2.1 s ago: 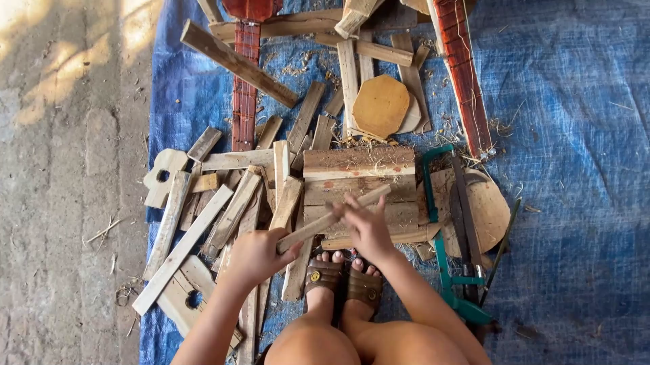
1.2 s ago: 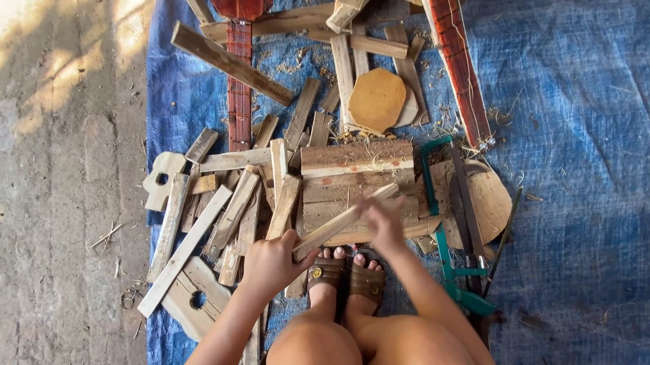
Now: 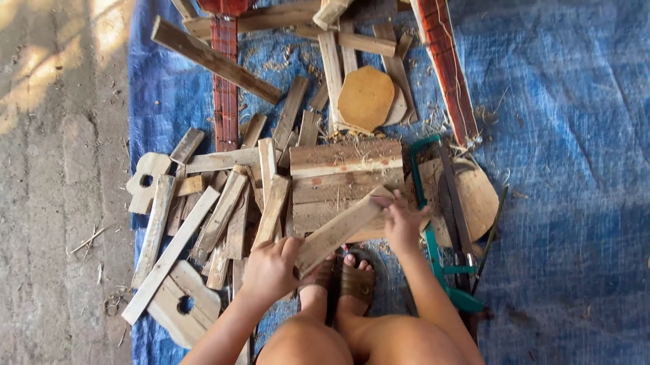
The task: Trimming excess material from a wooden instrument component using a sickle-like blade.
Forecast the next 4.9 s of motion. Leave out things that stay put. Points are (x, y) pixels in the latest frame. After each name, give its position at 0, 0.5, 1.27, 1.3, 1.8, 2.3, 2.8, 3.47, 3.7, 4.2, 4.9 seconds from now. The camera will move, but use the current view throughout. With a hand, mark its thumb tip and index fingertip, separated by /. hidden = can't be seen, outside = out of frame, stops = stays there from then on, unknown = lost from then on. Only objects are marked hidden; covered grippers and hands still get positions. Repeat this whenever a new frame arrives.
flat pale wooden slat: (340, 230) (351, 226) (348, 225) (351, 224) (352, 221) (343, 216) (341, 215) (311, 213) (279, 198) (286, 203) (301, 213)
small reddish-brown sandpaper piece: (383, 200) (379, 205) (392, 188) (386, 195) (339, 226) (373, 199) (410, 190) (433, 223) (439, 239) (442, 250) (474, 261)
pointed tan wooden strip: (374, 231) (374, 231) (374, 231) (374, 231) (374, 231) (374, 231) (374, 231) (374, 231) (374, 231) (374, 231) (388, 243)
left hand: (318, 267)/(297, 241) (319, 267)/(299, 242) (312, 268)/(296, 239) (313, 267)/(296, 238) (311, 267)/(297, 238) (303, 263)/(290, 236) (295, 262)/(287, 233) (242, 246)/(254, 250) (216, 246)/(231, 248) (236, 262)/(238, 266) (268, 272)/(283, 278)
right hand: (390, 212)/(384, 207) (379, 212)/(365, 204) (384, 203)/(379, 197) (380, 203)/(375, 202) (347, 241)/(334, 225) (376, 208)/(360, 201) (416, 204)/(411, 190) (428, 237)/(434, 231) (433, 246)/(437, 240) (430, 257)/(429, 253) (422, 234)/(421, 223)

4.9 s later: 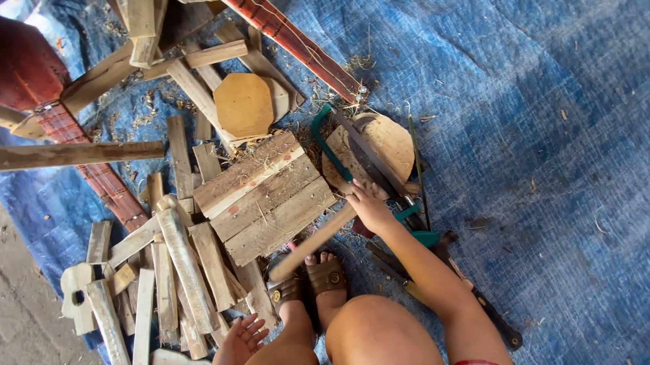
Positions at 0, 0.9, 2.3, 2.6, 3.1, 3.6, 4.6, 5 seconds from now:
pointed tan wooden strip: (320, 238) (287, 210) stops
thin green bamboo strip: (418, 170) (420, 168) (319, 227) (293, 242) (278, 256) (280, 251) (271, 245) (244, 248)
teal-framed hacksaw: (364, 177) (364, 177) (364, 177) (364, 177) (379, 173) (379, 173) (350, 194) (350, 194)
long-handled dark sickle: (406, 208) (406, 208) (406, 208) (406, 208) (406, 208) (406, 208) (413, 208) (424, 215)
left hand: (236, 319)/(256, 316) (230, 309)/(249, 305) (327, 221)/(326, 219) (296, 234)/(306, 235) (281, 241)/(286, 236) (280, 244)/(290, 240) (267, 247)/(279, 237) (237, 266)/(252, 252)
right hand: (356, 208)/(350, 199) (403, 178)/(418, 167) (309, 276)/(311, 280) (376, 236)/(375, 228) (397, 231)/(415, 225) (395, 230)/(410, 228) (410, 220)/(423, 220) (415, 228)/(420, 234)

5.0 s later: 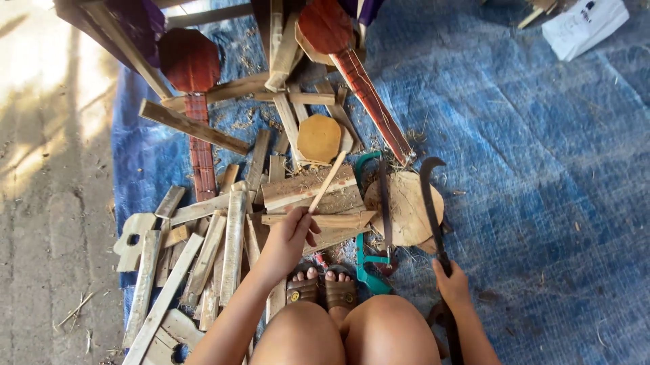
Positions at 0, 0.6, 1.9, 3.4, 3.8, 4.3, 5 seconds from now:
thin green bamboo strip: (304, 218) (285, 230) (266, 235) (260, 237) (262, 258) (271, 251) (266, 259)
long-handled dark sickle: (442, 255) (387, 237) (360, 234) (365, 236) (369, 218) (361, 238) (394, 219)
left hand: (307, 219)/(318, 215) (303, 204)/(309, 191) (301, 203)/(286, 228) (274, 207)/(276, 207) (282, 228)/(279, 232) (292, 229)/(290, 236) (289, 237)/(288, 237)
right hand: (432, 263)/(436, 272) (384, 210)/(384, 225) (357, 218)/(389, 218) (373, 221)/(387, 220) (376, 212)/(394, 208) (370, 228)/(385, 221) (403, 205)/(399, 225)

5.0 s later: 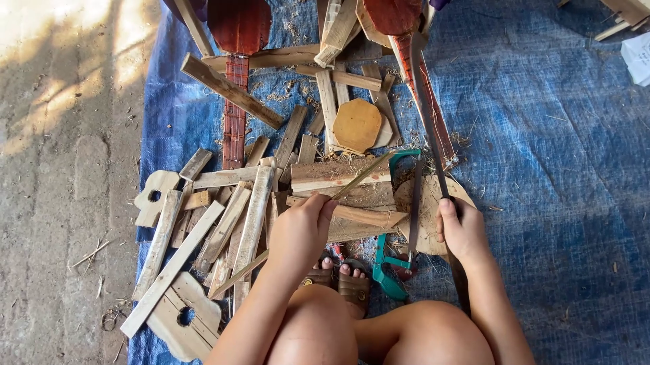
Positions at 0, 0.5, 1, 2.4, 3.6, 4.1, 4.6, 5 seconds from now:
thin green bamboo strip: (305, 223) (305, 234) (304, 233) (314, 212) (321, 223) (323, 227) (331, 228) (339, 233)
long-handled dark sickle: (447, 201) (445, 188) (445, 193) (428, 196) (412, 205) (417, 217) (412, 234) (406, 245)
left hand: (332, 205)/(328, 206) (336, 222)/(332, 223) (337, 223)/(333, 222) (334, 201)/(336, 188) (346, 209)/(330, 226) (342, 213)/(343, 215) (349, 212)/(355, 205) (358, 225)/(351, 232)
right hand: (443, 200)/(435, 219) (411, 192)/(424, 179) (413, 193)/(425, 188) (402, 205)/(414, 202) (407, 209)/(419, 216) (413, 219)/(420, 242) (401, 237)/(412, 243) (400, 247)/(406, 244)

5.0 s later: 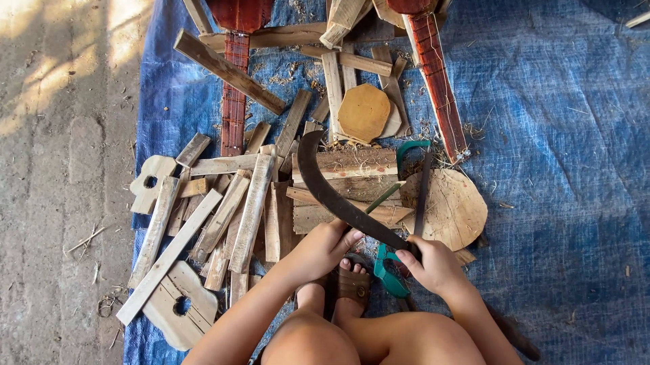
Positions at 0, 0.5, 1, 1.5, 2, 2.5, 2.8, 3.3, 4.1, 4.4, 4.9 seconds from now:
thin green bamboo strip: (337, 240) (331, 237) (332, 237) (325, 232) stops
long-handled dark sickle: (407, 247) (403, 243) (398, 247) (393, 246) (392, 244) (391, 244) (384, 246) (391, 243) (378, 252) (387, 244) (387, 243)
left hand: (358, 233)/(350, 238) (358, 227)/(346, 234) (360, 228)/(346, 237) (358, 217)/(341, 234) (355, 215)/(338, 236) (354, 215)/(339, 238) (357, 217)/(341, 234) (349, 211)/(337, 237) (353, 217)/(337, 237) stops
right hand: (401, 250)/(408, 246) (395, 248)/(407, 243) (394, 249)/(400, 247) (389, 245)/(393, 248) (384, 243)/(396, 244) (385, 243)/(396, 252) (386, 246)/(391, 270) (386, 241)/(398, 246) (378, 250)/(387, 275) (377, 244)/(392, 246) (378, 245)/(392, 247)

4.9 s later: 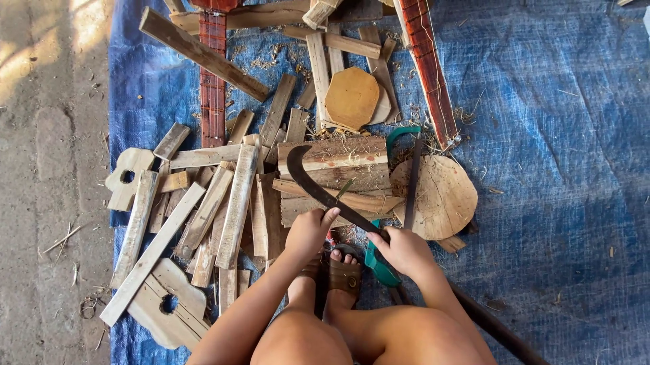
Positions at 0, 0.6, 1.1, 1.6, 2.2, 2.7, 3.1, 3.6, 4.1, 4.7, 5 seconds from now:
thin green bamboo strip: (311, 225) (310, 229) (315, 223) (310, 225) (315, 227) (301, 233) (300, 232) (298, 232) (298, 231) (305, 227) (307, 224)
long-handled dark sickle: (380, 233) (377, 237) (383, 228) (413, 207) (380, 235) (382, 234) (377, 235) (373, 237) (370, 240) (368, 237) (373, 230)
left hand: (338, 209)/(325, 232) (335, 212)/(321, 233) (341, 206)/(328, 229) (326, 208)/(324, 228) (337, 216)/(334, 215) (346, 222)/(327, 222) (350, 216)/(333, 215) (349, 213)/(330, 215) (347, 213)/(329, 216) (345, 208)/(326, 217) (345, 206)/(324, 219)
right hand: (371, 236)/(385, 236) (373, 237)/(382, 251) (375, 233)/(393, 234) (412, 212)/(408, 234) (377, 236)/(381, 233) (378, 236)/(387, 231) (377, 236)/(376, 245) (373, 235)/(377, 259) (371, 236)/(375, 262) (369, 232)/(374, 258) (368, 232)/(373, 244)

